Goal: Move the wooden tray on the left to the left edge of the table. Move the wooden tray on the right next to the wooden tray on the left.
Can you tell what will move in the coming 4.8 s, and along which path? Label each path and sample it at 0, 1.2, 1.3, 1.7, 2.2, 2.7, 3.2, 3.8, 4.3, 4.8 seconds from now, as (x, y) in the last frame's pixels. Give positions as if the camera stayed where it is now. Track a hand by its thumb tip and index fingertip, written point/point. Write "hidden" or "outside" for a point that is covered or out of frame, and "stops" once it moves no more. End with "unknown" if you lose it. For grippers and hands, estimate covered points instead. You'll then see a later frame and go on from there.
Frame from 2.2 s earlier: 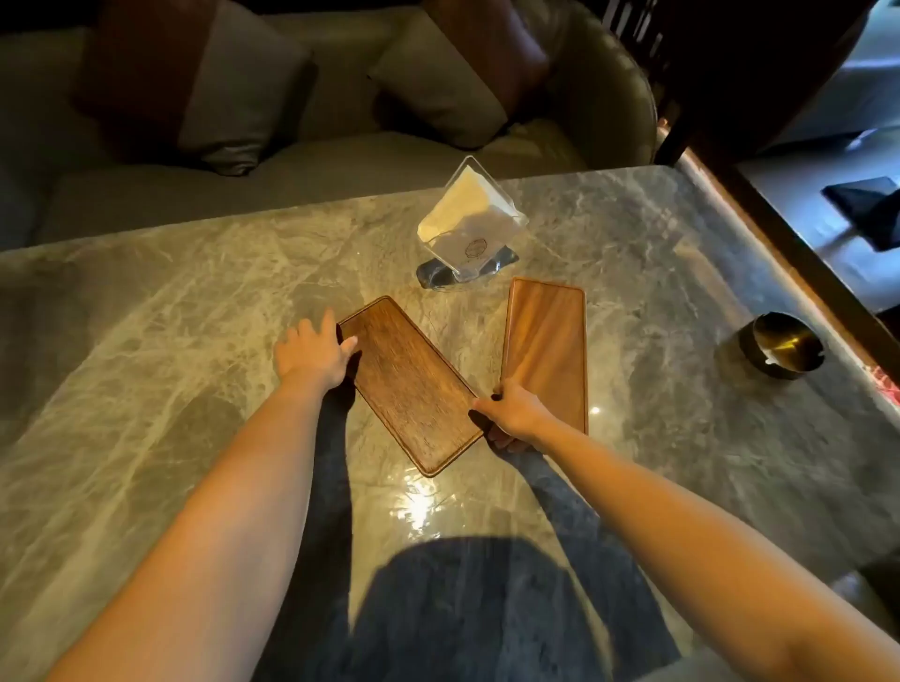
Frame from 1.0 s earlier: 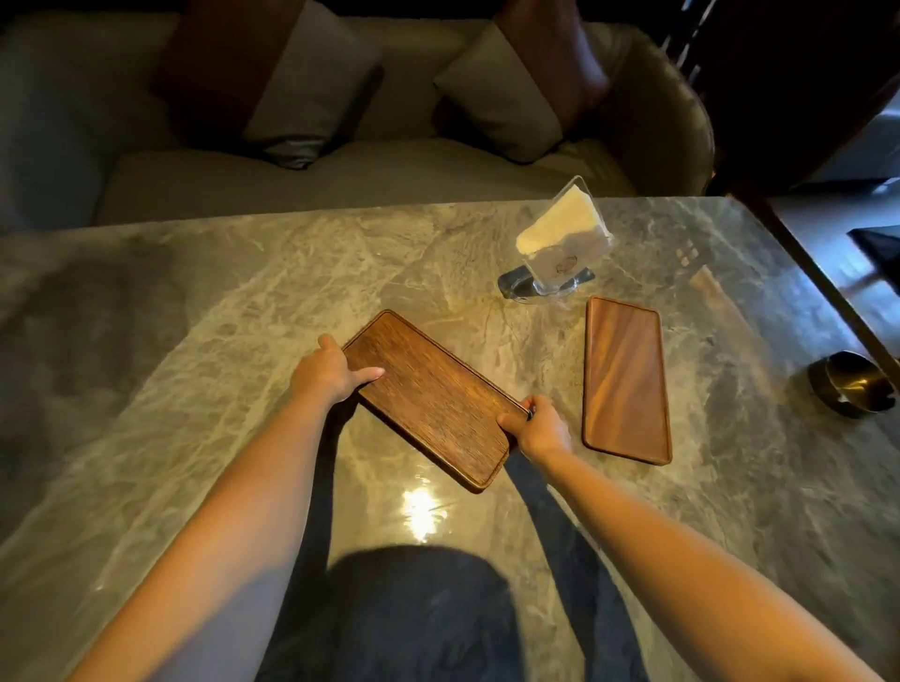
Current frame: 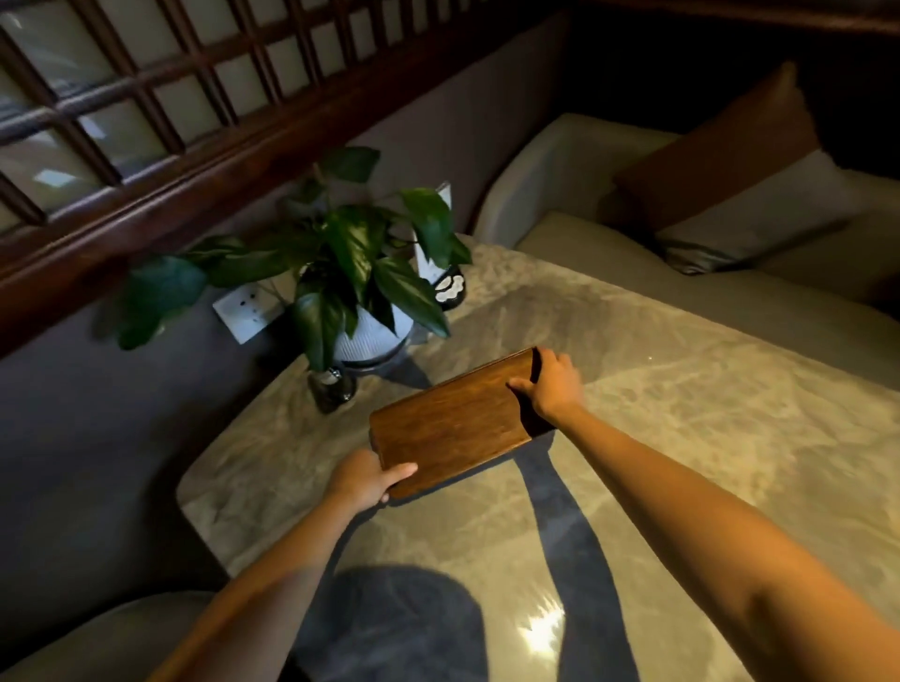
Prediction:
dark wooden tray: (458, 425) (414, 391) (412, 392) (431, 372) stops
left hand: (415, 463)/(393, 492) (397, 423)/(385, 454) (397, 424)/(383, 453) (393, 414)/(365, 420) (555, 432)/(529, 373) outside outside outside outside outside
right hand: (509, 376)/(539, 349) (438, 349)/(452, 323) (438, 352)/(455, 317) (458, 363)/(479, 323) (617, 415)/(650, 360) outside outside outside outside outside

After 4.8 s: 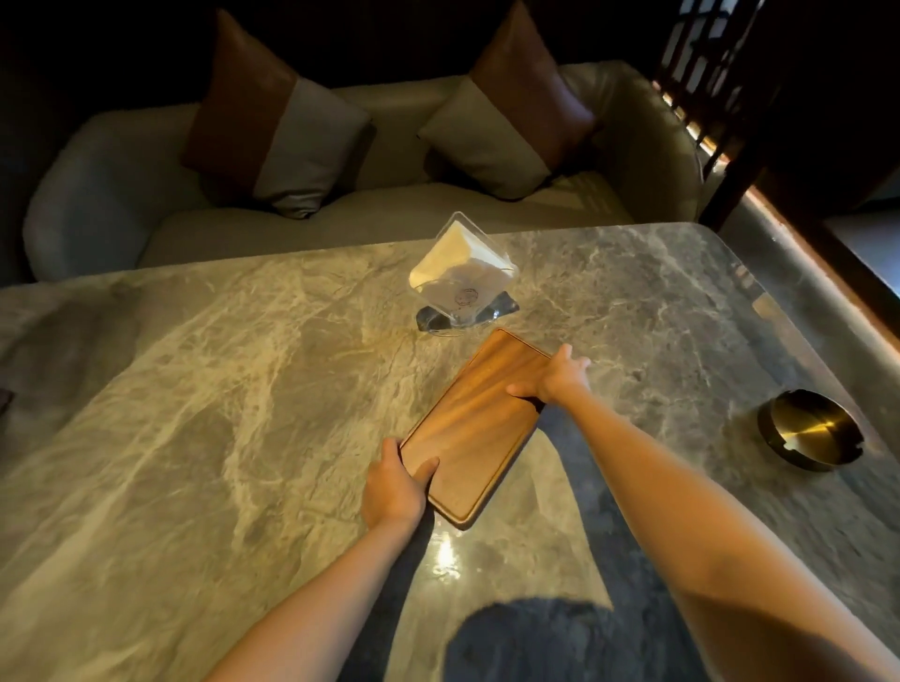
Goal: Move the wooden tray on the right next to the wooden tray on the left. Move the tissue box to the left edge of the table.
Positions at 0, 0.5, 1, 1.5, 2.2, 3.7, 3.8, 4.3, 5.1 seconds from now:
light striped wooden tray: (478, 425) (293, 405) (65, 457) (28, 496) (25, 479) (26, 443) stops
clear acrylic tissue holder: (463, 273) (463, 273) (463, 273) (463, 273) (463, 273) (463, 273) (463, 273) (463, 273) (453, 294)
left hand: (434, 452)/(401, 440) (214, 456)/(181, 449) outside outside outside (281, 294)/(255, 247) (326, 286)/(300, 238) (442, 300)/(410, 234) (432, 314)/(415, 272)
right hand: (505, 389)/(563, 352) (306, 362)/(369, 313) (63, 412)/(127, 354) (32, 449)/(90, 391) (40, 439)/(90, 389) (313, 273)/(339, 197) (363, 266)/(392, 191) (467, 293)/(498, 212) (476, 303)/(477, 266)

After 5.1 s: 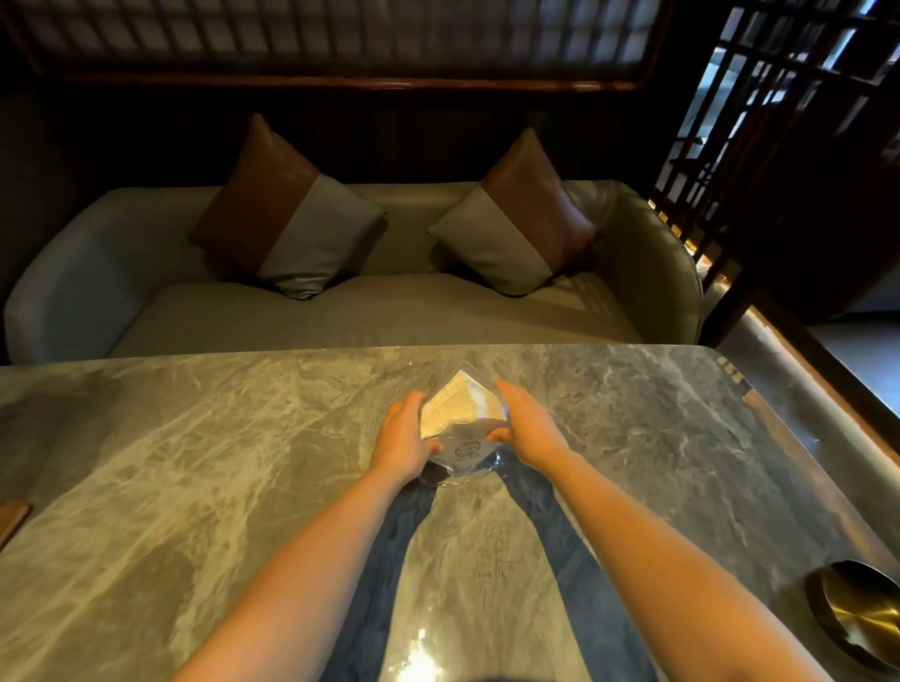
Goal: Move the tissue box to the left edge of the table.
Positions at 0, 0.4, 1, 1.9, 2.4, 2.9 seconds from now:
clear acrylic tissue holder: (463, 420) (382, 482) outside outside outside outside
left hand: (439, 445)/(424, 395) (372, 495)/(360, 431) outside outside outside outside
right hand: (488, 434)/(490, 392) (425, 480)/(437, 426) outside outside outside outside

